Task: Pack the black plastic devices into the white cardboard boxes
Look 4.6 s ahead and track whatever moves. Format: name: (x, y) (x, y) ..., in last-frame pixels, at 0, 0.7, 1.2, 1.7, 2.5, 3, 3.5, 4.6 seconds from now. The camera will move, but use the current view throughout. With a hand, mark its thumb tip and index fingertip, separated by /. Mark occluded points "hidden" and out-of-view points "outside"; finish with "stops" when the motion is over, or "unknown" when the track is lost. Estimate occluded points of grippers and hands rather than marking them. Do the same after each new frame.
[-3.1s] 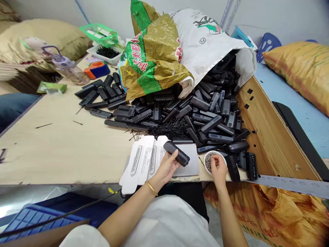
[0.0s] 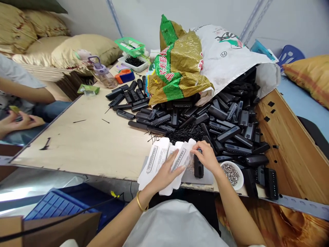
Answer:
black plastic device: (198, 165) (198, 165) (198, 165) (198, 165) (198, 165) (198, 165) hidden (198, 147)
white cardboard box: (179, 162) (200, 190) (198, 193) (196, 193) (197, 196) (193, 201) (211, 169) (192, 164)
left hand: (183, 167)/(182, 154) (201, 171)/(206, 178) (199, 167)/(195, 156) (203, 169)/(191, 148) (204, 171)/(193, 149) (203, 180)/(194, 154) (205, 169)/(202, 147) (196, 165)/(190, 144)
right hand: (190, 150)/(193, 154) (215, 159)/(213, 162) (204, 159)/(200, 161) (205, 158)/(201, 159) (208, 163)/(201, 161) (205, 169)/(200, 166) (218, 156)/(215, 154) (197, 140)/(193, 141)

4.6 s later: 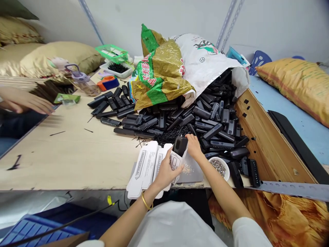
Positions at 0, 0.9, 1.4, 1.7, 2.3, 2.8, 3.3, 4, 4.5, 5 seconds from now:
white cardboard box: (176, 162) (188, 164) (186, 159) (189, 159) (127, 147) (114, 165) stops
black plastic device: hidden hidden hidden hidden hidden (199, 146) (191, 145) (180, 159) (180, 160) (183, 162)
thin black pin tool: hidden hidden hidden hidden (205, 170) (206, 168) (205, 168) (194, 167) (195, 167) (197, 166)
left hand: (183, 164)/(176, 145) (191, 167)/(185, 149) (190, 166)/(184, 148) (193, 165)/(188, 149) (133, 147)/(120, 136) (194, 142)/(199, 144) (190, 152)/(190, 145) (179, 153)/(178, 154) (179, 155)/(180, 155) (180, 156)/(183, 156)
right hand: (184, 140)/(182, 142) (192, 164)/(188, 167) (183, 163)/(182, 159) (191, 158)/(188, 155) (212, 164)/(211, 164) (213, 165)/(212, 167) (216, 164)/(215, 164) (194, 167)/(193, 167) (196, 167)/(194, 168) (198, 166)/(196, 167)

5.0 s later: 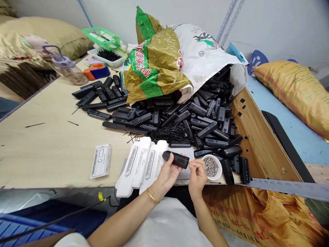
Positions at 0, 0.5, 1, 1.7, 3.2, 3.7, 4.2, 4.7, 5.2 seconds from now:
black plastic device: (176, 159) (176, 156) (178, 156) (185, 153) (174, 157) stops
white cardboard box: (153, 165) (153, 165) (153, 165) (153, 165) (167, 183) (170, 181) (170, 186) (169, 186) (170, 190)
thin black pin tool: (190, 164) (190, 165) (192, 166) (199, 165) hidden hidden hidden hidden hidden
left hand: (173, 153)/(176, 154) (175, 151)/(175, 150) (178, 151)/(175, 148) (188, 148)/(185, 146) (172, 169)/(178, 158) (177, 166)/(174, 147) (177, 163)/(166, 148) (179, 167)/(169, 146) (180, 167)/(168, 146)
right hand: (192, 164)/(189, 164) (191, 167)/(192, 163) (192, 167)/(189, 170) (206, 165)/(204, 165) (183, 153)/(186, 153) (181, 150)/(178, 158) (177, 152)/(177, 154) (179, 155)/(177, 157) (177, 161)/(175, 161)

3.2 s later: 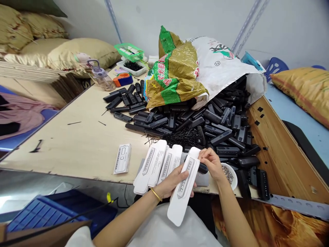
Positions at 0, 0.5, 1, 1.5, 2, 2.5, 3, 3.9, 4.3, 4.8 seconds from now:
black plastic device: (203, 168) (203, 168) (203, 168) (203, 168) (203, 168) (196, 162) (199, 169) (204, 160) (202, 164) hidden
white cardboard box: (184, 185) (187, 184) (186, 189) (185, 189) (186, 194) (182, 155) (187, 175) (203, 163) (202, 163) (197, 164)
left hand: (190, 173)/(194, 162) (195, 170)/(191, 151) (193, 168)/(181, 151) (194, 172)/(184, 150) (196, 172)/(184, 150) (190, 165)/(185, 150) (186, 182)/(192, 163) (203, 169)/(201, 150) (201, 169)/(203, 157) (202, 170)/(200, 154)
right hand: (201, 158)/(203, 158) (197, 155)/(194, 162) (194, 156)/(193, 159) (195, 159)/(193, 161) (193, 165)/(191, 165) (197, 166)/(198, 160) (200, 170)/(196, 161) (214, 158)/(208, 162) (204, 155)/(204, 149) (202, 164)/(197, 159)

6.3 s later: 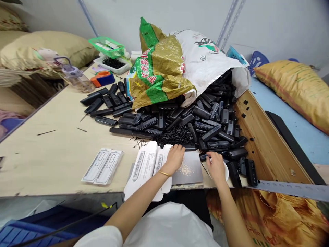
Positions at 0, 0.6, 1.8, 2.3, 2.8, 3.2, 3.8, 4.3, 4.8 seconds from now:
black plastic device: hidden hidden (186, 153) (183, 160) (183, 158) (186, 159) (203, 180) (192, 155) (194, 171)
thin black pin tool: (205, 169) (205, 169) (200, 162) (197, 167) (196, 168) (199, 169) (203, 168) (205, 168) hidden
left hand: (181, 154)/(184, 152) (188, 146)/(191, 145) (186, 149)/(184, 146) (180, 153)/(183, 154) (184, 154)/(181, 152) (186, 154)/(183, 152) (201, 167)/(195, 158) (193, 149)/(192, 150) (199, 169)/(199, 164)
right hand: (208, 158)/(205, 155) (217, 166)/(217, 167) (203, 164)/(201, 164) (198, 168)/(196, 168) (197, 169)/(195, 169) (199, 170)/(197, 172) (211, 172)/(209, 170) (209, 168)/(207, 168) (194, 154)/(192, 149)

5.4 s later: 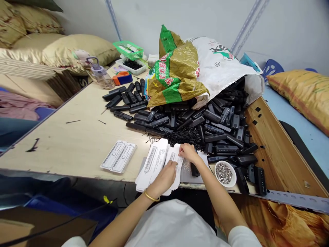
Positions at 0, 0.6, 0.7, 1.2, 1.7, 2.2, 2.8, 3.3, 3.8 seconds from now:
black plastic device: (194, 168) (194, 168) (194, 168) (194, 165) (195, 163) (195, 161) (190, 163) (199, 159) hidden
white cardboard box: (173, 163) (187, 176) (189, 175) (191, 187) (201, 168) (186, 153) (192, 163) (202, 161) (202, 160)
left hand: (174, 171)/(179, 165) (192, 162)/(190, 152) (194, 162)/(189, 148) (194, 164)/(182, 146) (195, 162)/(191, 144) (186, 158)/(182, 142) (191, 170)/(190, 152) (201, 166)/(197, 148) (200, 167)/(198, 155)
right hand: (179, 154)/(180, 153) (198, 152)/(199, 149) (195, 153)/(194, 150) (194, 151)/(195, 155) (203, 146)/(201, 149) (198, 168)/(201, 160) (198, 141)/(199, 142) (223, 144)/(222, 146) (199, 155)/(201, 150)

